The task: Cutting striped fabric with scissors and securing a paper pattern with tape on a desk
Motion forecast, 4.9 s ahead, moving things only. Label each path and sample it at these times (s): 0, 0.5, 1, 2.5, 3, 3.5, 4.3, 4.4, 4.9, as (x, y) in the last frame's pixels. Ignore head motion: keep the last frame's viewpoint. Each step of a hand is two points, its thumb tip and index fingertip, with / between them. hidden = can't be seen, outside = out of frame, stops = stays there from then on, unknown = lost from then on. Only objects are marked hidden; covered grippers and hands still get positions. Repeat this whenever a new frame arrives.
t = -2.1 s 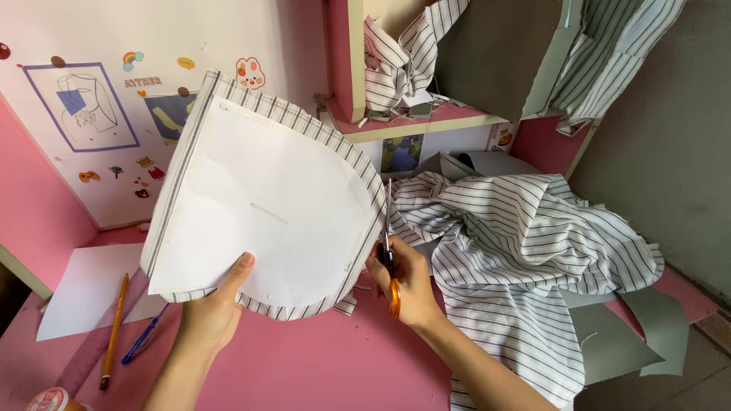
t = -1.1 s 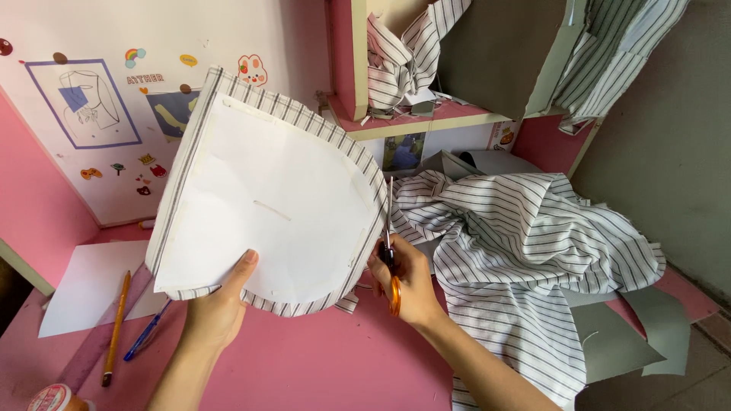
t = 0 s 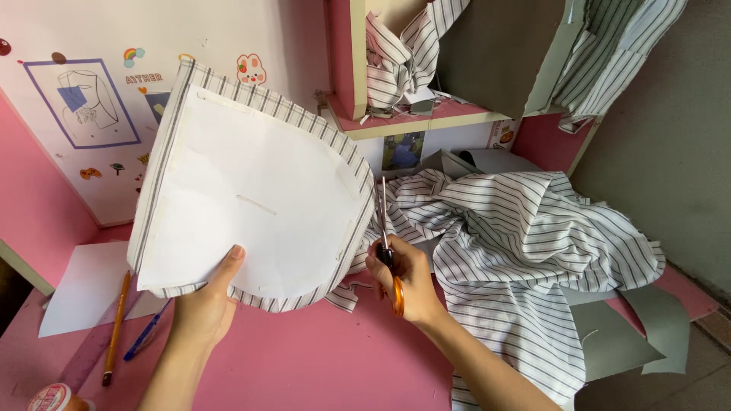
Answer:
striped fabric piece with white paper pattern: (252, 199) (262, 202) (260, 202) (268, 202) (272, 203) (273, 204) (258, 200) stops
left hand: (241, 251)/(212, 216) (249, 253)/(224, 216) (248, 253)/(222, 216) (254, 253)/(228, 224) (259, 254)/(232, 224) (260, 255)/(235, 225) (245, 250)/(222, 221) (243, 250)/(217, 220) (245, 253)/(217, 217)

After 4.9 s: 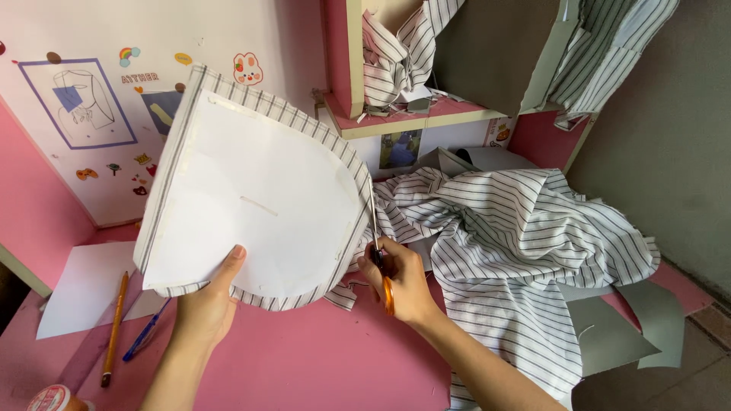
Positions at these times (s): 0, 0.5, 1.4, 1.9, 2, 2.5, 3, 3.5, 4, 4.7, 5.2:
striped fabric piece with white paper pattern: (255, 201) (267, 205) (246, 201) (246, 207) (249, 209) (257, 210) (258, 208) (246, 207) (230, 208) (250, 215) (246, 213)
orange-handled scissors: (377, 248) (382, 245) (373, 247) (374, 250) (374, 251) (375, 252) (374, 249) (371, 250) (364, 255) (369, 255) (371, 256)
left hand: (242, 252)/(214, 217) (252, 255)/(219, 219) (222, 248)/(197, 211) (223, 253)/(194, 213) (224, 253)/(197, 214) (238, 253)/(205, 214) (235, 254)/(207, 216) (223, 253)/(196, 214) (203, 246)/(175, 206) (229, 253)/(196, 210) (221, 255)/(191, 214)
right hand: (358, 259)/(371, 271) (369, 256)/(372, 265) (360, 266)/(362, 262) (356, 266)/(360, 269) (356, 266)/(360, 269) (356, 265)/(360, 268) (358, 262)/(363, 266) (361, 268)/(362, 264) (355, 272)/(358, 267) stops

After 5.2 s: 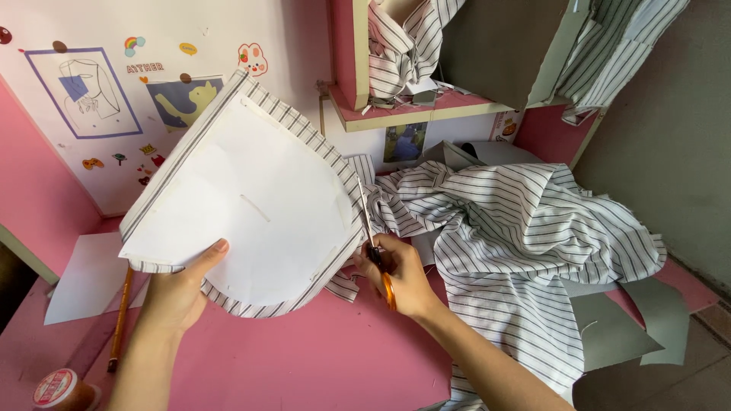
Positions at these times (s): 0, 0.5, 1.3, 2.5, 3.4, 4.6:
striped fabric piece with white paper pattern: (249, 203) (251, 205) (240, 205) (237, 209) (250, 218) (252, 231)
left hand: (225, 245)/(195, 204) (228, 244)/(200, 204) (212, 236)/(179, 201) (207, 244)/(175, 203) (218, 250)/(193, 212) (215, 253)/(192, 214)
right hand: (351, 259)/(356, 261) (356, 260)/(361, 262) (357, 267)/(358, 263) (353, 260)/(376, 268) (360, 265)/(364, 267) (352, 269)/(362, 273)

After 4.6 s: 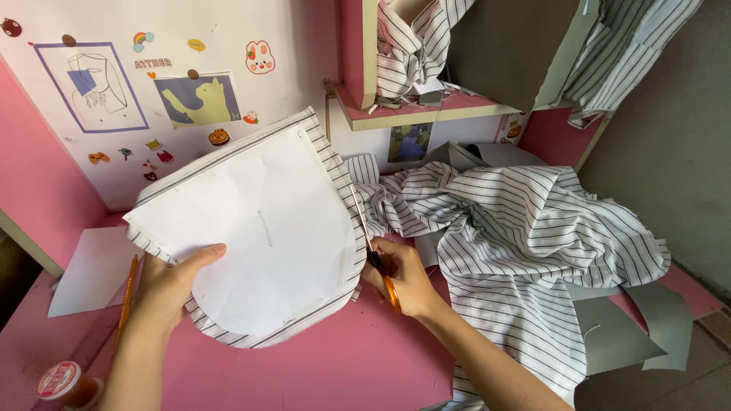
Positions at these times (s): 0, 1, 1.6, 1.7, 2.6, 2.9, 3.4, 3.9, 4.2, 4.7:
striped fabric piece with white paper pattern: (259, 227) (248, 225) (261, 237) (260, 236) (266, 246) (267, 247) (264, 246) (275, 259) stops
left hand: (223, 249)/(200, 210) (210, 247)/(183, 202) (219, 254)/(202, 216) (218, 254)/(197, 219) (224, 255)/(210, 218) (225, 256)/(211, 217) (220, 255)/(204, 227) (232, 263)/(226, 220) (232, 264)/(227, 223) (229, 262)/(222, 226)
right hand: (358, 268)/(368, 272) (356, 266)/(377, 274) (362, 262)/(367, 270) (363, 264)/(370, 270) (366, 264)/(367, 269) (370, 265)/(368, 269) (368, 265)/(378, 268) (373, 264)/(364, 267) (371, 262)/(367, 263) (377, 265)/(367, 262)

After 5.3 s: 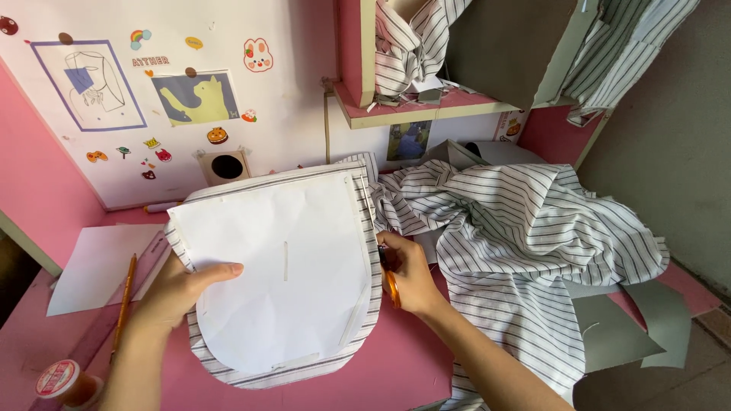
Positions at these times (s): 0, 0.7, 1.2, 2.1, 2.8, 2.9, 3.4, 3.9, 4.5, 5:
striped fabric piece with white paper pattern: (281, 267) (276, 266) (281, 271) (285, 278) (288, 286) stops
left hand: (240, 267)/(237, 222) (250, 268)/(232, 223) (251, 272)/(235, 225) (247, 279)/(234, 232) (248, 285)/(239, 238) (247, 286)/(240, 239) (249, 280)/(237, 235) (239, 280)/(242, 238) stops
right hand: (361, 259)/(361, 256) (372, 267)/(367, 252) (367, 261)/(369, 258) (369, 260)/(369, 252) (367, 258)/(369, 251) (368, 256)/(369, 249) (374, 258)/(370, 248) (378, 257)/(376, 261) (380, 258)/(371, 256) (374, 250)/(376, 254)

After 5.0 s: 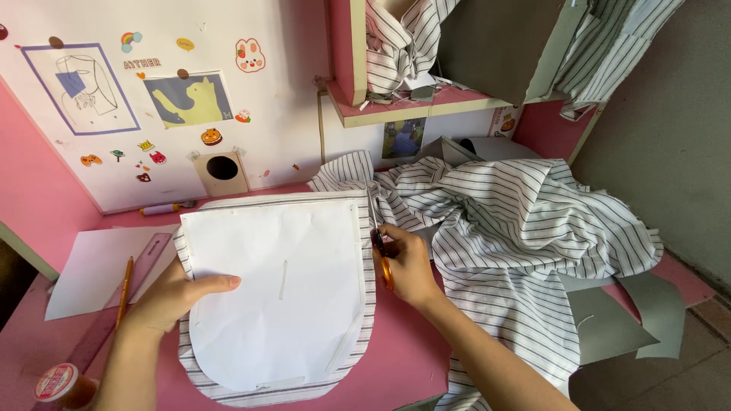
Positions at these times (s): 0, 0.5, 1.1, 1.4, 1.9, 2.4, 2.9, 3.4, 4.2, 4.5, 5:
striped fabric piece with white paper pattern: (279, 288) (232, 233) (281, 308) (281, 308) (281, 308) (281, 308) (281, 308) (234, 343) (246, 346) (255, 343) (265, 337)
orange-handled scissors: (377, 236) (428, 213) (448, 206) (449, 205) (457, 202) (456, 197) (438, 213) (468, 247) stops
bunch of thin striped fabric trimmings: hidden (362, 263) (362, 263) (362, 263) (374, 323) outside hidden hidden hidden hidden hidden
left hand: (236, 281)/(237, 235) (202, 254)/(174, 237) (223, 273)/(165, 228) (419, 239)/(362, 228) (416, 264)/(414, 296) outside (375, 190)/(370, 173) (270, 327)/(257, 282) (311, 347)/(322, 346) (342, 343)/(345, 334) (345, 339)/(346, 334)
right hand: (370, 248)/(372, 252) (406, 208)/(417, 215) (440, 201)/(428, 203) (443, 200)/(428, 201) (445, 199)/(440, 207) (441, 195)/(443, 205) (417, 219)/(433, 224) (492, 253)/(480, 254) (363, 329)/(336, 313) (360, 319)/(345, 307) (364, 317)/(348, 297)

